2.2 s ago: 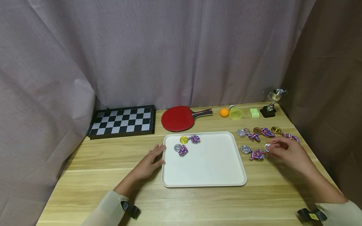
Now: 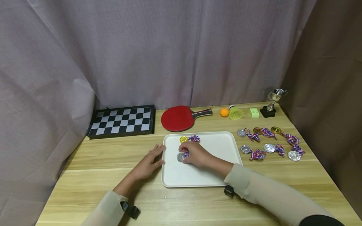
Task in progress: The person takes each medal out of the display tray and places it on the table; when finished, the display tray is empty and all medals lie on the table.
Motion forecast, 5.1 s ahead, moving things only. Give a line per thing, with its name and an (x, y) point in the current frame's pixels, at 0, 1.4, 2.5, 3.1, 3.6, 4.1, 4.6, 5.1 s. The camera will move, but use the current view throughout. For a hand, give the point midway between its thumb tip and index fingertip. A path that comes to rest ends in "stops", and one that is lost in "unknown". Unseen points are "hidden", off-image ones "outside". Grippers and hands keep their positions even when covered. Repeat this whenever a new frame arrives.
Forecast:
silver medal with striped ribbon: (182, 157) (224, 160) (256, 172) stops
right hand: (188, 156) (228, 157) (258, 168) (258, 165) (247, 158) (220, 147) (195, 138) (191, 140)

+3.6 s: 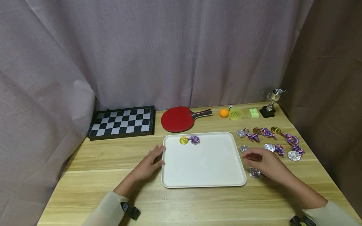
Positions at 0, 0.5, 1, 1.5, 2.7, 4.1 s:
gold medal with striped ribbon: (186, 141) (186, 141) (186, 141) (185, 142) (190, 149) hidden
right hand: (247, 158) (219, 147) (195, 138) (191, 141) (195, 146) unknown

